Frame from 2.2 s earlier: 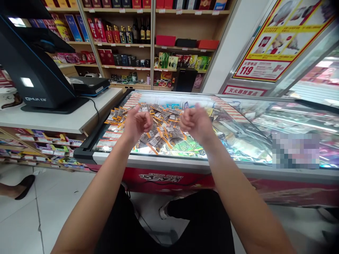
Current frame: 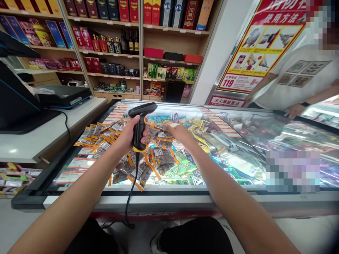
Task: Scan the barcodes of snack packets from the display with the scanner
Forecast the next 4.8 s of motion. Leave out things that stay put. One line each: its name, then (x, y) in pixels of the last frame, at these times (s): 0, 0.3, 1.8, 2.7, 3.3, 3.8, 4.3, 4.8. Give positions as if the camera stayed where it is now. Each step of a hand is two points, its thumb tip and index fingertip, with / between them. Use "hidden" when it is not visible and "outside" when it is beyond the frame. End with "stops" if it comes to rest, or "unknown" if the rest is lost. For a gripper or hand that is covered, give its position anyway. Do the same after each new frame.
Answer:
black and yellow barcode scanner: (140, 123) (142, 133) (146, 138) (149, 142) (152, 144) (150, 143) stops
orange-edged snack packet: (165, 127) (174, 124) (200, 134) hidden hidden hidden hidden hidden
left hand: (142, 114)/(146, 124) (145, 127)/(149, 136) (148, 129)/(153, 137) (155, 132)/(158, 143) (158, 136)/(158, 146) (156, 135)/(156, 144) (153, 132)/(155, 140) (154, 133)/(156, 141)
right hand: (164, 125)/(172, 135) (169, 124)/(172, 124) (202, 126)/(203, 125) (175, 136)/(181, 128) (170, 133)/(178, 112) (170, 132)/(179, 112) unknown

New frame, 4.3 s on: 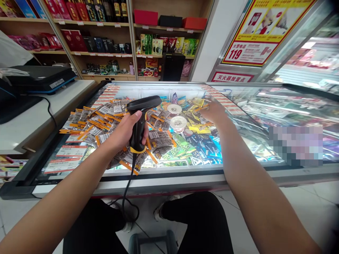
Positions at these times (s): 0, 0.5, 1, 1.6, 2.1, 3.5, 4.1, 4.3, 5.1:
black and yellow barcode scanner: (140, 121) (141, 122) (143, 123) (142, 123) (141, 122) (148, 132) (148, 133) (148, 133) (133, 117)
orange-edged snack packet: hidden (158, 118) (171, 105) (177, 103) hidden hidden hidden hidden hidden
orange-edged snack packet: hidden hidden hidden hidden hidden (178, 104) (179, 104) (178, 104) (197, 122)
left hand: (143, 110)/(148, 121) (145, 111)/(149, 122) (149, 116)/(148, 127) (149, 116)/(145, 126) (148, 115)/(145, 126) (155, 129)/(149, 143) (155, 132)/(147, 147) (155, 132)/(148, 143) (136, 106)/(143, 116)

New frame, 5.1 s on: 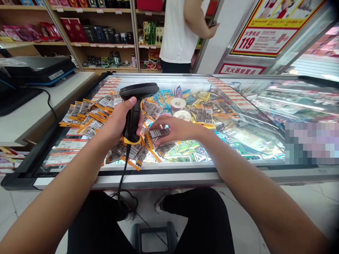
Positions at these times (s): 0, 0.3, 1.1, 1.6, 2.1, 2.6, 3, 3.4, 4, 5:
black and yellow barcode scanner: (134, 109) (136, 111) (151, 129) (128, 104) (129, 105) (137, 113) (151, 123) (153, 125) (139, 113) (141, 115)
orange-edged snack packet: (160, 134) (176, 115) (184, 100) (198, 113) (204, 116) hidden hidden hidden hidden hidden
orange-edged snack packet: hidden (156, 132) (156, 132) (156, 132) (155, 132) (169, 103) (178, 90) (178, 88) (197, 106) hidden
left hand: (137, 97)/(145, 109) (140, 99)/(147, 111) (155, 126)/(150, 144) (127, 88)/(140, 105) (128, 90)/(140, 105) (137, 99)/(146, 112) (156, 115)/(156, 136) (158, 118)/(157, 141) (139, 99)/(147, 115) (144, 101)/(150, 117)
right hand: (155, 146)/(151, 133) (164, 111)/(168, 109) (178, 90)/(175, 91) (191, 110)/(196, 108) (155, 139)/(153, 127) (171, 106)/(178, 103) (175, 97)/(184, 98) (174, 97)/(184, 99) (200, 107)/(202, 101) (185, 106)/(187, 98)

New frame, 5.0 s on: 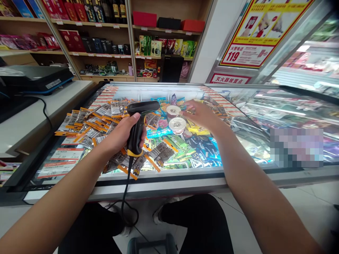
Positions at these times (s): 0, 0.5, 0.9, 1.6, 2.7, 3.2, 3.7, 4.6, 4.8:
black and yellow barcode scanner: (138, 124) (139, 125) (141, 126) (144, 128) (133, 118) (139, 125) (138, 124) (137, 122) (139, 124)
orange-edged snack packet: (162, 153) (163, 138) (173, 115) (177, 117) hidden hidden hidden hidden hidden
orange-edged snack packet: hidden hidden hidden hidden (153, 115) (165, 111) (170, 108) hidden hidden
left hand: (141, 112)/(147, 126) (142, 113)/(147, 127) (144, 116)/(147, 131) (147, 119)/(149, 135) (134, 104)/(142, 118) (145, 116)/(142, 132) (143, 113)/(144, 127) (141, 112)/(143, 123) (146, 116)/(141, 126)
right hand: (180, 114)/(181, 107) (166, 146)/(163, 135) (173, 111)/(173, 111) (175, 112)/(182, 117) (148, 116)/(156, 111) (166, 106)/(172, 108) (172, 101)/(176, 104) unknown

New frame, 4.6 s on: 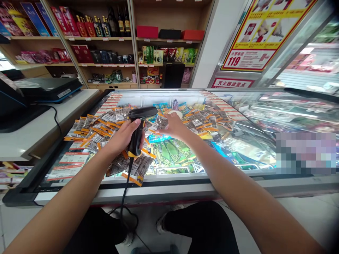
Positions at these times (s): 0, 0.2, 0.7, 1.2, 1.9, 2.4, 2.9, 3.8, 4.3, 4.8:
black and yellow barcode scanner: (138, 128) (140, 130) (141, 131) (135, 126) (129, 121) (130, 119) (140, 129) (135, 126) (131, 122) (119, 115)
orange-edged snack packet: hidden (162, 121) (162, 121) (195, 106) hidden hidden hidden hidden hidden hidden
orange-edged snack packet: (140, 168) (140, 168) (140, 168) (140, 168) (140, 168) (151, 141) (168, 121) (217, 102) hidden hidden
left hand: (141, 118)/(144, 128) (146, 122)/(142, 131) (148, 124)/(143, 133) (138, 115)/(143, 125) (131, 109)/(137, 122) (130, 109)/(138, 121) (146, 122)/(143, 131) (138, 117)/(143, 124) (134, 113)/(138, 124) (118, 102)/(128, 114)

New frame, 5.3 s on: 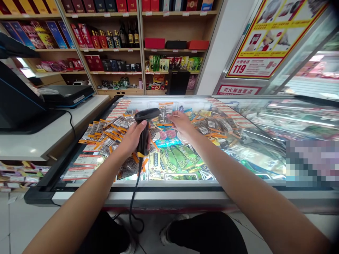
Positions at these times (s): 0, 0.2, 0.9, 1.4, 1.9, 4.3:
black and yellow barcode scanner: (144, 128) (154, 137) (149, 134) (144, 128) (133, 121) (146, 132)
orange-edged snack packet: (166, 114) (174, 110) hidden hidden hidden hidden
left hand: (149, 120)/(148, 129) (160, 134)/(155, 143) (153, 127)/(152, 136) (146, 119)/(150, 128) (131, 109)/(139, 121) (148, 124)/(153, 132)
right hand: (164, 115)/(171, 117) (172, 114)/(181, 117) unknown

